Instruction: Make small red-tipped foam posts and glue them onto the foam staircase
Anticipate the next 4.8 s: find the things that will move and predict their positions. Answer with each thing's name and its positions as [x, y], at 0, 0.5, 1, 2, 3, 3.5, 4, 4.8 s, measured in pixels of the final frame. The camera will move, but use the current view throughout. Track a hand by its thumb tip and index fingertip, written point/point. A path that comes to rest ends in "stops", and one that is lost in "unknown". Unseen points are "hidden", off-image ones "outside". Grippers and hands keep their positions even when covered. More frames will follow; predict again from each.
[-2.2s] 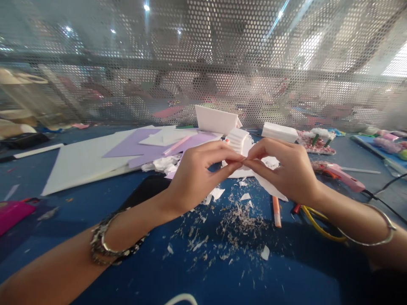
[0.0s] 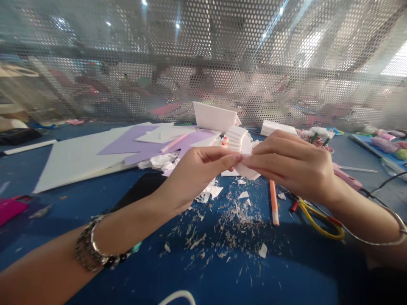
small white paper strip: [247, 169] [245, 172] [242, 167] [256, 169] [249, 171] [246, 164] [245, 165] [252, 175]
left hand: [241, 158]/[241, 167] [241, 156]/[243, 162] [242, 158]/[243, 165] [243, 163]/[249, 160] [245, 164]/[249, 165] [244, 160]/[244, 164] [245, 163]/[248, 165] [242, 166]/[244, 167]
right hand: [256, 169]/[245, 167] [246, 170]/[236, 162] [252, 166]/[246, 165] [250, 158]/[252, 157] [246, 166]/[251, 163] [250, 169]/[240, 167] [250, 165]/[249, 167] [250, 166]/[251, 165]

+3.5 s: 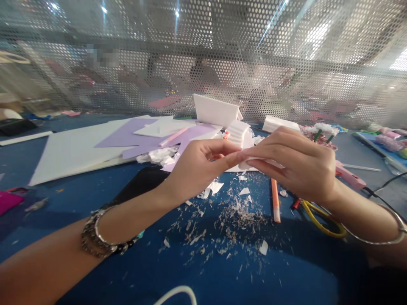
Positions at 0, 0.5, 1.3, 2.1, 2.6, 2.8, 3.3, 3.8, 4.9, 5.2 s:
small white paper strip: [250, 160] [248, 161] [256, 171] [258, 172] [250, 164] [250, 161] [250, 161] [256, 170] stops
left hand: [248, 155]/[248, 160] [249, 158]/[251, 161] [246, 161]/[248, 163] [251, 162]/[254, 161] [248, 155]/[252, 157] [249, 156]/[252, 158] [249, 160]/[252, 158] [250, 168]/[255, 164] [250, 167]/[262, 160] [248, 166]/[259, 159]
right hand: [254, 165]/[244, 163] [254, 161]/[253, 163] [255, 162]/[256, 161] [249, 162]/[262, 163] [256, 164]/[247, 160] [258, 162]/[255, 163] [254, 159]/[254, 162] [252, 159]/[260, 164] stops

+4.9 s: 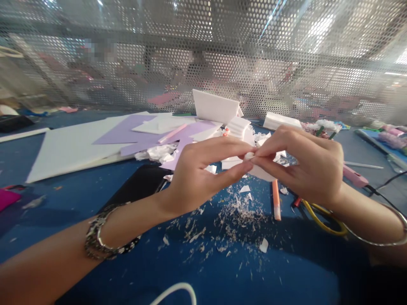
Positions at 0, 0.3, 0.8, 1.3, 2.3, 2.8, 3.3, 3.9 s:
small white paper strip: [257, 168] [257, 168] [250, 162] [248, 157] [253, 164] [254, 165] [251, 176] [262, 183]
left hand: [250, 165]/[263, 157] [249, 164]/[260, 156] [248, 153]/[250, 154] [249, 157]/[253, 153] [257, 170]/[263, 165] [248, 162]/[262, 159] [250, 172]/[252, 166] [258, 182]/[266, 172]
right hand: [257, 157]/[261, 163] [255, 154]/[260, 161] [255, 161]/[246, 160] [257, 161]/[255, 162] [252, 161]/[262, 160] [258, 161]/[262, 164] [250, 181]/[259, 180] [251, 179]/[271, 171]

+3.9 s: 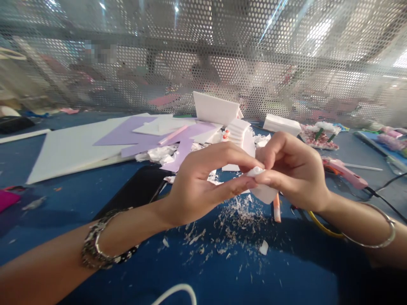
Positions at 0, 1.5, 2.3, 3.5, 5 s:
small white paper strip: [261, 185] [250, 162] [253, 173] [256, 167] [256, 164]
left hand: [258, 184]/[266, 174] [254, 163]/[259, 156] [251, 167]/[252, 168] [254, 159]/[251, 165] [250, 164]/[272, 154]
right hand: [251, 181]/[271, 173] [255, 162]/[254, 166] [253, 166]/[258, 165] [260, 176]/[257, 164] [261, 169]/[269, 167]

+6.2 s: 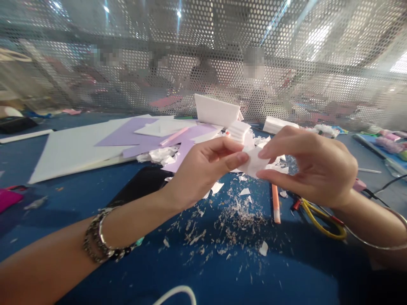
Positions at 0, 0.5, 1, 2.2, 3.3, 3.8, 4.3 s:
small white paper strip: [254, 163] [252, 164] [256, 173] [253, 162] [253, 161] [250, 170] [248, 176]
pink hot glue gun: [359, 185] [359, 185] [359, 185] [359, 185] [359, 185] [335, 168] [336, 156]
left hand: [252, 155]/[249, 159] [252, 160]/[248, 163] [256, 170]/[252, 176] [252, 168]/[269, 160] [248, 165]/[251, 164] [242, 178]/[250, 175] [240, 184]/[247, 180]
right hand: [260, 176]/[259, 164] [266, 174]/[255, 171] [259, 177]/[264, 174] [260, 166]/[262, 169] [266, 156]/[269, 161] [335, 165]/[351, 174] [344, 164]/[348, 164]

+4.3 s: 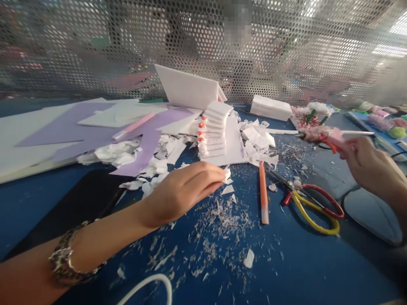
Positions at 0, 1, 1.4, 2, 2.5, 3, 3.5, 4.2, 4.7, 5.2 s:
small white paper strip: [227, 175] [233, 189] [233, 189] [232, 188] [228, 183] [234, 192] [230, 189] [234, 190] [231, 194] [230, 195]
pink hot glue gun: [331, 140] [280, 162] [280, 163] [280, 163] [283, 162] [315, 148] [307, 157] stops
left hand: [218, 185]/[225, 181] [226, 197]/[230, 195] [226, 197]/[230, 195] [227, 197]/[228, 193] [225, 188]/[225, 182] [226, 199]/[229, 199] [227, 193]/[227, 188] [229, 199]/[231, 199] [227, 197]/[231, 173] [230, 202]/[233, 169]
right hand: [340, 149]/[343, 148] [286, 185]/[290, 163] [285, 185]/[289, 163] [287, 185]/[290, 163] [287, 183]/[296, 161] [318, 154]/[330, 150] [244, 195]/[245, 195] [240, 194]/[238, 195] [238, 194]/[244, 197] [236, 198]/[241, 197]

